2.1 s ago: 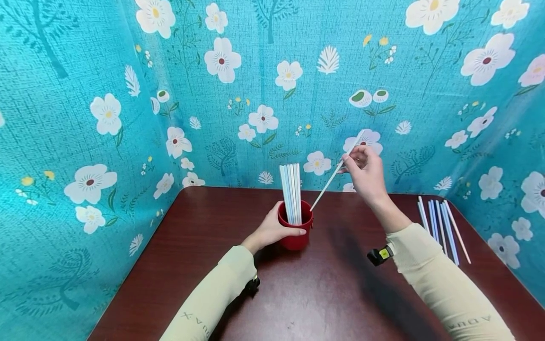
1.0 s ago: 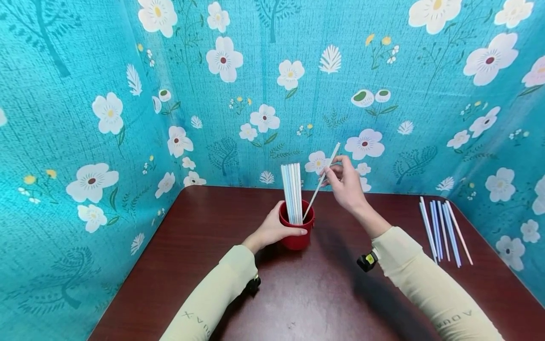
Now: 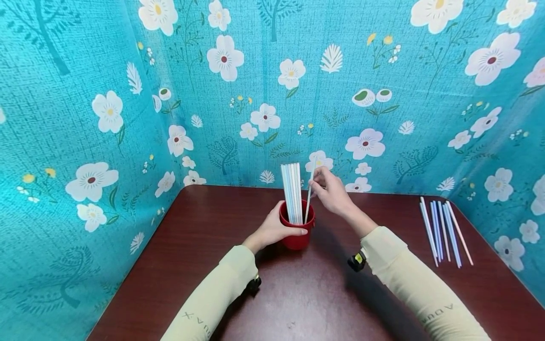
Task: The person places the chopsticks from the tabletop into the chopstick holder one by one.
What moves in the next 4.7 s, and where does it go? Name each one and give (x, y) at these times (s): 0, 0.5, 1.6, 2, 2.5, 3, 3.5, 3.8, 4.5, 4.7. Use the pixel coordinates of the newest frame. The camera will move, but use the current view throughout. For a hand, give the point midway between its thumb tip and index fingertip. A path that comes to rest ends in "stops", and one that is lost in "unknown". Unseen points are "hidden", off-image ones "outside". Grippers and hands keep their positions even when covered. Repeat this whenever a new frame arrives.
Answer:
right hand: (315, 180) (313, 183) (306, 183) (305, 185) (319, 185) (360, 188) (402, 200) (425, 215) (430, 224) (429, 224)

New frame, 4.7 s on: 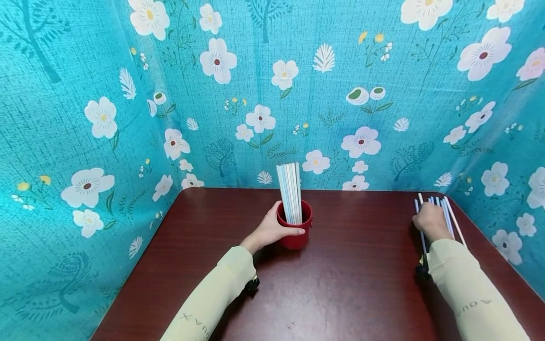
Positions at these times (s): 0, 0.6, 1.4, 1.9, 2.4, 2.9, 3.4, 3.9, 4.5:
blue chopstick: (421, 230) (412, 226) (400, 223) (391, 224) (384, 227) (383, 228) (378, 228) (376, 223) (362, 201)
right hand: (427, 220) (416, 218) (398, 213) (390, 217) (384, 218) (381, 220) (379, 221) (376, 212) (368, 181)

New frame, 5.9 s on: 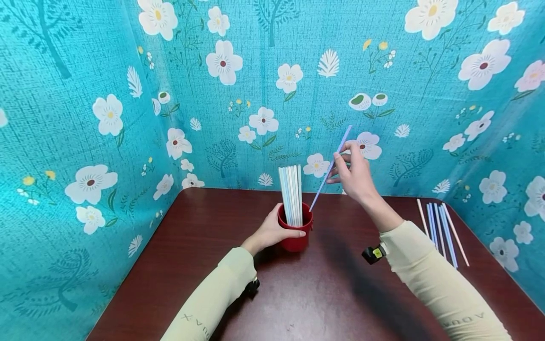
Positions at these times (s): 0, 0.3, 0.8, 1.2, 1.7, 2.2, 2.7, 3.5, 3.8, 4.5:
blue chopstick: (330, 169) (324, 174) (316, 182) (313, 186) (310, 190) (308, 192) (308, 194) stops
right hand: (340, 154) (333, 160) (323, 168) (318, 175) (316, 180) (314, 184) (314, 186) (309, 191) stops

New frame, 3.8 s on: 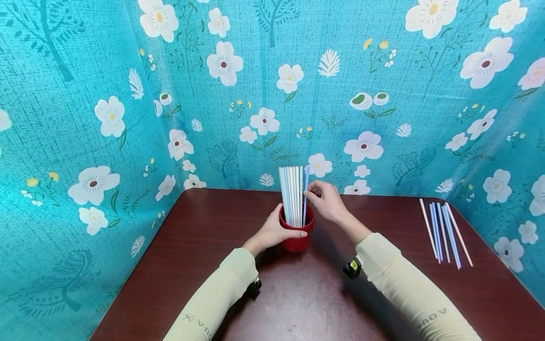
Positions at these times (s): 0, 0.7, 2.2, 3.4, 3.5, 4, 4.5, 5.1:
pale pink chopstick: (429, 229) (429, 229) hidden (426, 216) (425, 218) (418, 232) (416, 231) (412, 230)
right hand: (311, 192) (310, 194) (395, 187) (429, 224) (429, 224) (423, 224) (417, 223) (407, 222)

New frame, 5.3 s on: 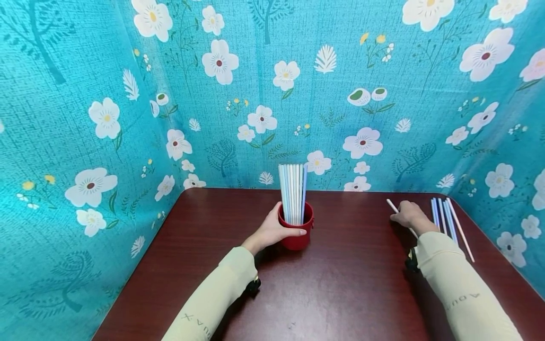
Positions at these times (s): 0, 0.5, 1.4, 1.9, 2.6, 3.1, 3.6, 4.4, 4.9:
pale pink chopstick: (407, 224) (394, 226) (378, 229) (377, 230) (375, 225) (363, 193) (351, 171) (327, 172) (322, 175)
right hand: (402, 218) (389, 217) (376, 219) (374, 221) (372, 206) (370, 172) (361, 153) (337, 160) (331, 163)

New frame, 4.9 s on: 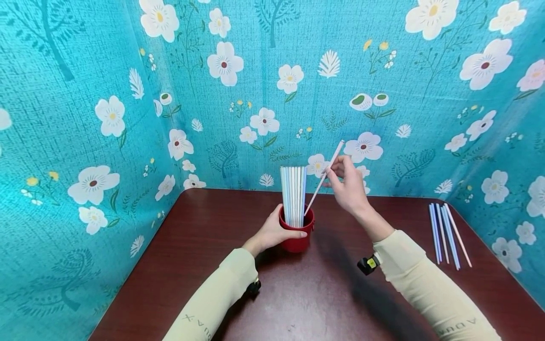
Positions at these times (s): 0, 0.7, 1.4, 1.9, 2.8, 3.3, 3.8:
pale pink chopstick: (324, 178) (314, 191) (309, 196) stops
right hand: (333, 166) (320, 182) (314, 191) (311, 192) (345, 182) (391, 191) (420, 210)

